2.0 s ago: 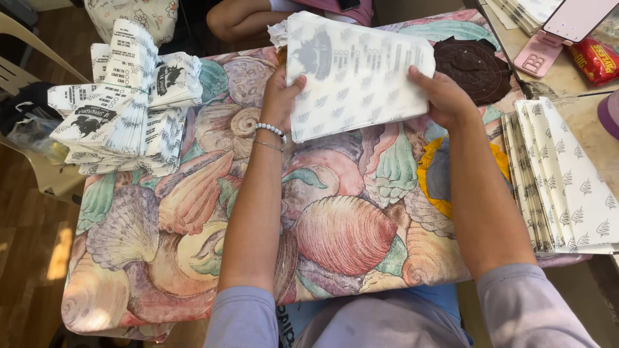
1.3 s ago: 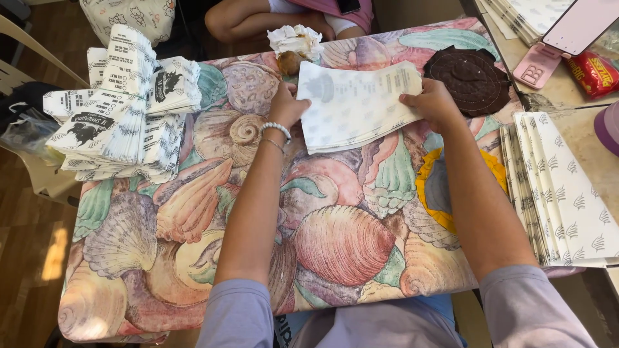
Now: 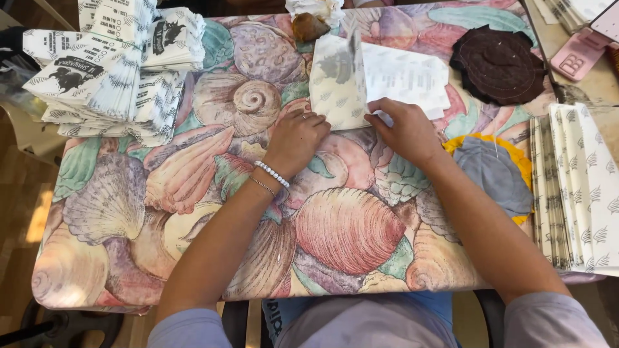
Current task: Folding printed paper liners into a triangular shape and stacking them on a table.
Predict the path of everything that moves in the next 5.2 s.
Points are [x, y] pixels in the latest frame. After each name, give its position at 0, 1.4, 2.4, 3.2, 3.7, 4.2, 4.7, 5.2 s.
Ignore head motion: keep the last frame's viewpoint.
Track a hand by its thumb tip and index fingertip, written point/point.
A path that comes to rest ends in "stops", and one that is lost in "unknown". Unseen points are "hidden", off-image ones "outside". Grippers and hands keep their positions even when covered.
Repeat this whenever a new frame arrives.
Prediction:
single printed white paper liner: [348, 85] [365, 91] [351, 148] [354, 126] [358, 121] [358, 117] [353, 119] [358, 120]
left hand: [326, 133]/[327, 132] [331, 122]/[336, 118] [307, 148]/[299, 127] [294, 139]/[288, 132] [289, 147]/[290, 129] [291, 141]/[283, 128] [281, 135]/[286, 124] [270, 134]/[281, 123]
right hand: [372, 119]/[372, 110] [378, 107]/[373, 102] [378, 144]/[438, 82] [410, 135]/[425, 99] [406, 132]/[424, 96] [409, 131]/[428, 94] [402, 134]/[415, 101] [402, 133]/[411, 110]

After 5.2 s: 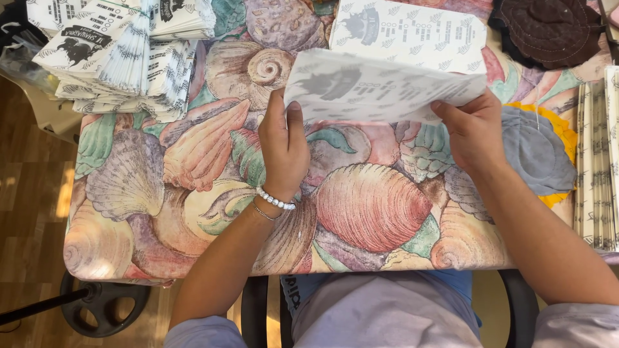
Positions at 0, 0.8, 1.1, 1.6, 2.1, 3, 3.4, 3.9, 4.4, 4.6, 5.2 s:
single printed white paper liner: [383, 89] [379, 89] [372, 89] [362, 90] [359, 116] [378, 189] [374, 197] [373, 194] [369, 199] stops
left hand: [289, 107]/[300, 94] [286, 100]/[298, 92] [300, 101]/[305, 95] [299, 105]/[304, 100] [301, 123]/[311, 127] [322, 149]/[323, 151] [313, 150]/[317, 149] [317, 155]/[318, 152] [316, 154]/[316, 155] [307, 152]/[307, 156] [327, 173]/[337, 149]
right hand: [430, 104]/[442, 77] [427, 114]/[436, 83] [425, 83]/[446, 43] [405, 66]/[411, 57] [413, 71]/[415, 73] [369, 147]/[372, 147] [379, 151]/[375, 151] [375, 156]/[353, 148] [375, 158]/[345, 149] [376, 158]/[345, 150] [381, 154]/[339, 148]

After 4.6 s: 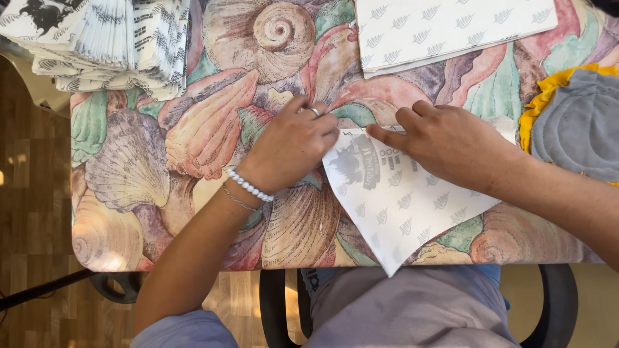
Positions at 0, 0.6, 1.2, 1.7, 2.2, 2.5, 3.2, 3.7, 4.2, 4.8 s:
single printed white paper liner: [408, 189] [407, 190] [417, 186] [418, 185] [415, 186] [418, 182] [421, 183] [418, 185] [417, 186] [410, 189]
left hand: [333, 134]/[332, 138] [357, 158]/[369, 129] [359, 165]/[369, 129] [358, 163]/[377, 125] [360, 161]/[378, 128] [364, 160]/[390, 127] [371, 162]/[387, 126] [365, 159]/[383, 128] [365, 157]/[380, 130] [358, 162]/[366, 130]
right hand: [416, 140]/[378, 130] [421, 134]/[370, 127] [517, 121]/[456, 116] [496, 137]/[437, 125] [487, 137]/[421, 125] [491, 136]/[441, 124] [535, 138]/[517, 127] [459, 140]/[450, 137] [418, 142]/[410, 134] [405, 143]/[399, 138]

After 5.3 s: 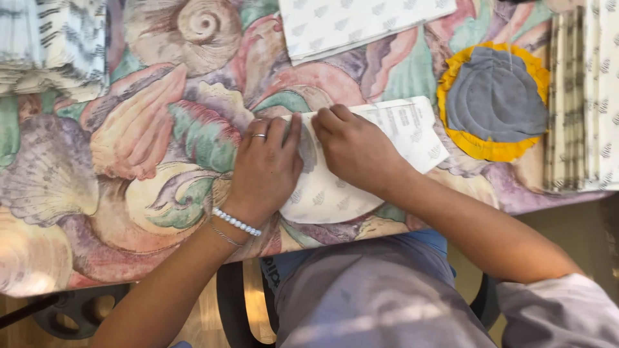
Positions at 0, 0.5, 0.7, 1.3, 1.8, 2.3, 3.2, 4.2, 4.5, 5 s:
single printed white paper liner: [346, 160] [353, 155] [357, 153] [341, 59] [340, 51] [401, 141] [363, 139] [372, 129] [389, 142] [374, 140]
left hand: [297, 149]/[298, 118] [340, 140]/[343, 104] [339, 134]/[337, 113] [278, 102]/[281, 89] [275, 106]/[276, 92] [265, 151]/[260, 115] [271, 136]/[277, 127] [282, 169]/[282, 157] [296, 207]/[297, 192] [289, 205]/[297, 191]
right hand: [322, 133]/[320, 132] [406, 115]/[399, 109] [416, 108]/[410, 86] [379, 99]/[396, 28] [383, 79]/[387, 54] [409, 95]/[397, 92] [356, 87]/[338, 86] [318, 218]/[316, 189] [320, 221]/[315, 192] [324, 194]/[313, 186]

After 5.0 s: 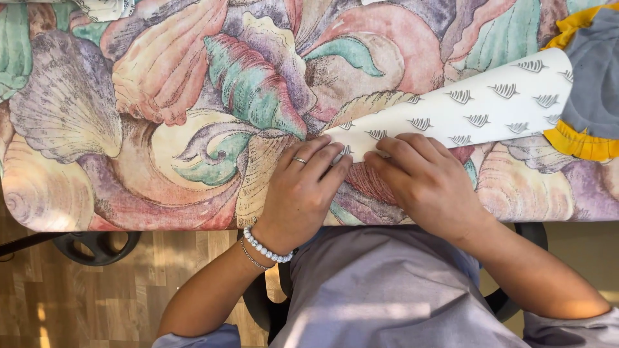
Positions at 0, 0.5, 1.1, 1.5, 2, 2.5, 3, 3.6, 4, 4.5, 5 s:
single printed white paper liner: [459, 111] [455, 113] [452, 113] [451, 112] [449, 118] [449, 115] [455, 110] [449, 112] stops
left hand: [339, 174]/[348, 159] [339, 174]/[350, 155] [354, 175]/[362, 156] [350, 176]/[364, 154] [350, 162]/[364, 152] [348, 163]/[360, 150] [347, 171]/[365, 148] [341, 168]/[356, 149] [332, 166]/[355, 151] [343, 164]/[350, 154] [343, 167]/[354, 154]
right hand: [379, 167]/[367, 156] [430, 154]/[414, 147] [437, 161]/[418, 147] [472, 149]/[455, 138] [491, 149]/[474, 138] [516, 140]/[496, 133] [459, 158]/[444, 146] [470, 149]/[456, 140] [478, 146]/[467, 137] [481, 146]/[468, 136] [429, 153]/[421, 147]

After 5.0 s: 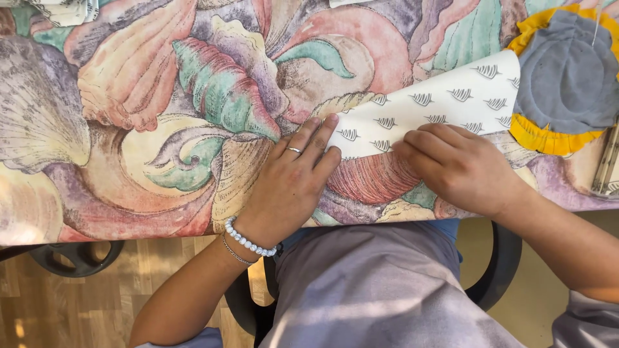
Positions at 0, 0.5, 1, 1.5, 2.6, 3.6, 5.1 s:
single printed white paper liner: [421, 111] [420, 115] [428, 110] [414, 109] [421, 109] [428, 104] outside
left hand: [324, 169]/[334, 155] [325, 169]/[336, 153] [331, 172]/[340, 152] [337, 173]/[380, 148] [365, 148]/[378, 140] [371, 155]/[380, 133] outside
right hand: [407, 153]/[400, 147] [444, 150]/[431, 140] [367, 130]/[349, 113] [497, 67]/[473, 55] [482, 141]/[468, 130] [473, 64]/[481, 47] outside

